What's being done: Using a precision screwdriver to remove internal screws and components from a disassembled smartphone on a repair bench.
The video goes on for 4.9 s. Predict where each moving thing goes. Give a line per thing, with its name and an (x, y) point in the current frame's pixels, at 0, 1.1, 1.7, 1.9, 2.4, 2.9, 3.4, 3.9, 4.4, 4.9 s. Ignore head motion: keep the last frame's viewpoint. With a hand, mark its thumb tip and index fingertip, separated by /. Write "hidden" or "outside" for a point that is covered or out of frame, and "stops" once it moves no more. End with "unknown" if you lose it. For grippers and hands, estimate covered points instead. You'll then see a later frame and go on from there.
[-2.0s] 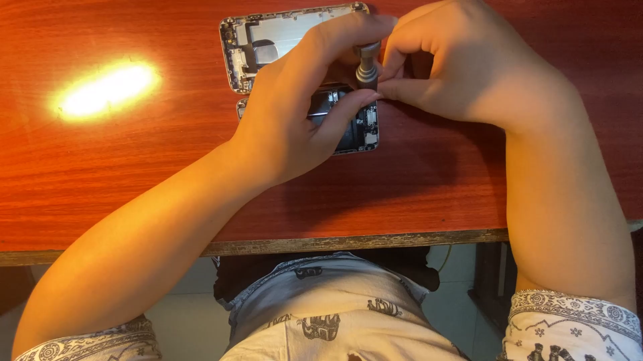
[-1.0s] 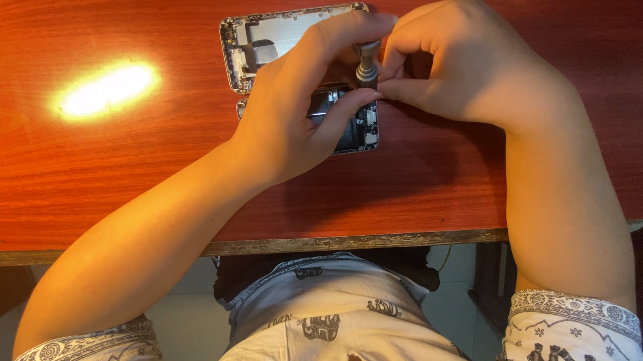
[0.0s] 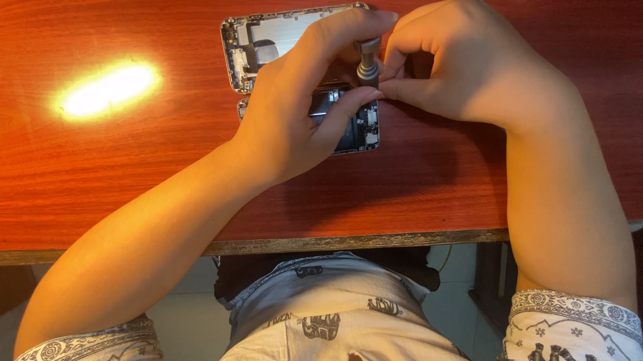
silver precision screwdriver: (368, 71) (335, 37) (329, 34) (329, 37) (360, 86) (370, 93) (367, 91) (364, 89) (361, 86) (370, 92)
left hand: (369, 86)/(378, 24) (351, 65)/outside (349, 61)/outside (347, 62)/outside (366, 102)/(365, 42) (372, 108)/(384, 56) (344, 121)/(405, 117) (374, 111)/(411, 93) (365, 107)/(371, 42) (370, 108)/(385, 55)
right hand: (379, 88)/(393, 83) (359, 99)/(371, 93) (360, 94)/(371, 86) (358, 95)/(373, 87) (372, 73)/(380, 79) (379, 86)/(399, 90) (390, 93)/(397, 87) (407, 94)/(392, 94) (375, 92)/(388, 95) (382, 88)/(397, 95)

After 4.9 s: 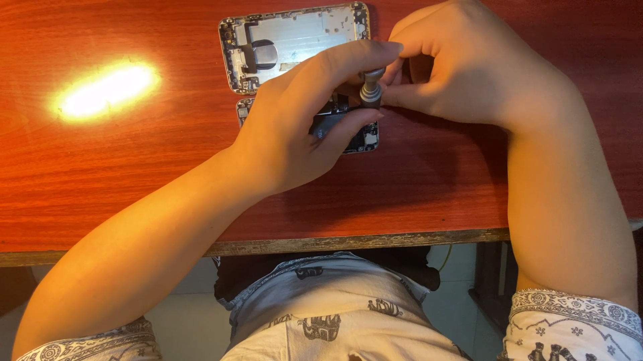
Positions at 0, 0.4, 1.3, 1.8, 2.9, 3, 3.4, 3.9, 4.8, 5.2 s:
silver precision screwdriver: (371, 92) (371, 94) (329, 54) (317, 52) (369, 105) (370, 104) (372, 113) (367, 107) (359, 97) (365, 102)
left hand: (371, 109)/(386, 55) (370, 110)/(386, 56) (347, 77)/(301, 13) (342, 79)/(274, 5) (372, 119)/(385, 68) (371, 120)/(388, 72) (370, 123)/(393, 80) (342, 113)/(406, 124) (364, 116)/(366, 53) (366, 124)/(377, 62)
right hand: (383, 88)/(398, 95) (380, 89)/(395, 91) (370, 100)/(380, 93) (369, 93)/(376, 87) (382, 89)/(406, 89) (386, 92)/(401, 94) (389, 93)/(400, 95) (378, 102)/(395, 101) (375, 96)/(388, 99) (384, 98)/(387, 101)

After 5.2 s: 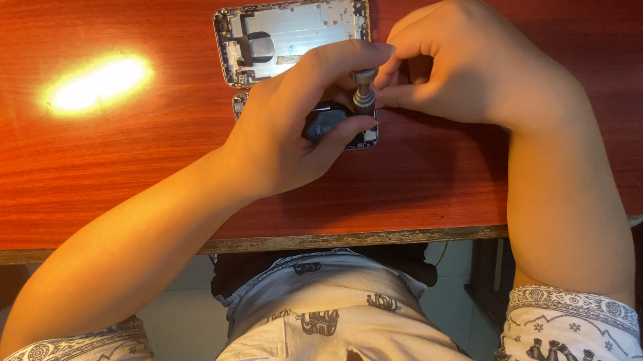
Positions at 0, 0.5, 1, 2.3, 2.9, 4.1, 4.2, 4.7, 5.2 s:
silver precision screwdriver: (364, 97) (357, 90) (362, 93) (312, 42) (316, 44) (370, 117) (372, 122) hidden hidden
left hand: (365, 119)/(377, 56) (364, 108)/(365, 42) (364, 114)/(373, 46) (338, 72)/outside (340, 73)/outside (371, 133)/(389, 87) (375, 133)/(392, 91) (355, 145)/(418, 163) (381, 137)/(406, 116)
right hand: (383, 93)/(386, 96) (376, 95)/(386, 92) (380, 97)/(385, 97) (367, 99)/(373, 98) (363, 103)/(368, 101) (386, 91)/(385, 94) (388, 93)/(389, 99) (388, 94)/(385, 98) (393, 96)/(383, 96)

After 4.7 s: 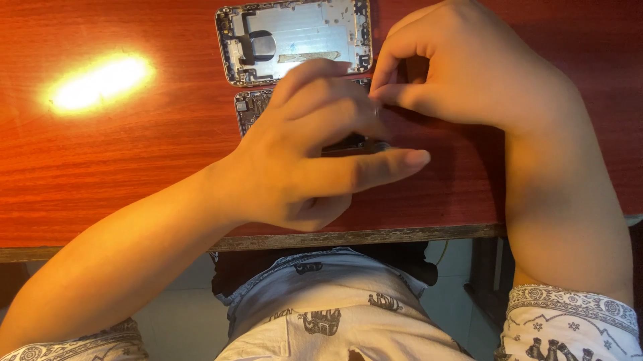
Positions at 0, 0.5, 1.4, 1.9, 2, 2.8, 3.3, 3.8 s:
silver precision screwdriver: hidden hidden (370, 114) hidden hidden hidden (372, 131) (303, 38)
left hand: (355, 142)/(418, 160) (381, 134)/(406, 113) (371, 128)/(387, 82) (380, 133)/(398, 111) (404, 131)/(395, 148) (379, 150)/(406, 125) (372, 131)/(386, 104) (332, 67)/(255, 7)
right hand: (388, 92)/(385, 96) (392, 95)/(383, 95) (392, 93)/(392, 93) (383, 93)/(387, 96) (374, 97)/(389, 98) (382, 93)/(387, 100) (388, 97)/(389, 99) (365, 94)/(374, 89)

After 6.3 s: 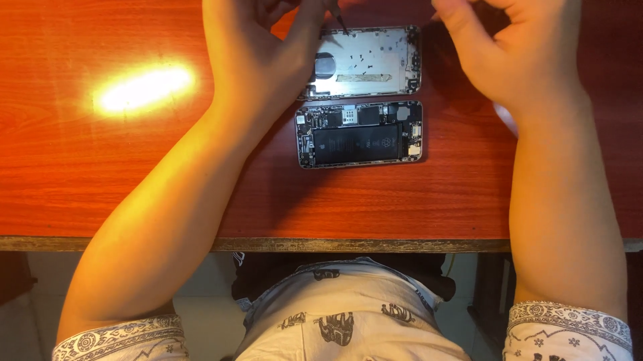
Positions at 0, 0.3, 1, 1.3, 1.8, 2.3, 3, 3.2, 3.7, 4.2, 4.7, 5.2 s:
silver precision screwdriver: (335, 10) (354, 19) (369, 23) (370, 25) (378, 35) (427, 89) (433, 96) (429, 88) (417, 71) (415, 65) (412, 63) (427, 86)
left hand: outside/(325, 11) (363, 24)/(341, 28) (380, 49)/(357, 11) (385, 48)/(359, 21) (390, 58)/(367, 28) (429, 108)/(444, 50) (427, 114)/(458, 60) (429, 105)/(445, 51) (423, 93)/(409, 28) (423, 90)/(405, 24) (419, 88)/(398, 25) (428, 107)/(444, 45)

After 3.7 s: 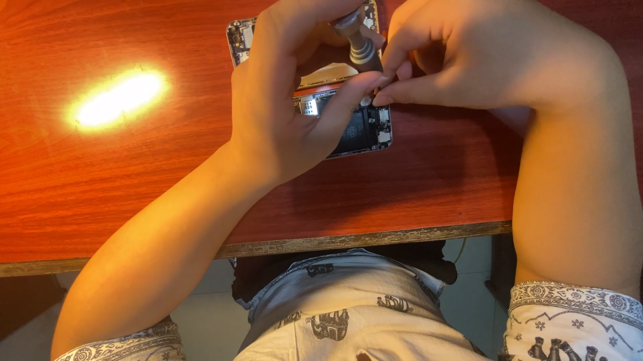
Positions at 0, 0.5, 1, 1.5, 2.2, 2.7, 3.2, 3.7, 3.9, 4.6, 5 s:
silver precision screwdriver: (362, 51) (355, 46) (350, 44) (379, 67) (383, 71) hidden hidden hidden hidden hidden hidden
left hand: (377, 75)/(339, 4) (371, 72)/outside (367, 71)/(322, 3) (387, 90)/(385, 18) (388, 94)/(394, 25) (393, 82)/(430, 113) (373, 79)/(430, 111) (369, 88)/(422, 107) (427, 104)/(431, 123) (395, 98)/(411, 121) (377, 101)/(432, 120)
right hand: (386, 98)/(395, 78) (378, 97)/(386, 75) (396, 101)/(387, 72) (404, 73)/(410, 73) (405, 69)/(417, 66) (411, 73)/(413, 65) (432, 73)/(425, 72) (411, 78)/(426, 66) (418, 71)/(423, 69) (407, 73)/(428, 69) (423, 73)/(431, 71)

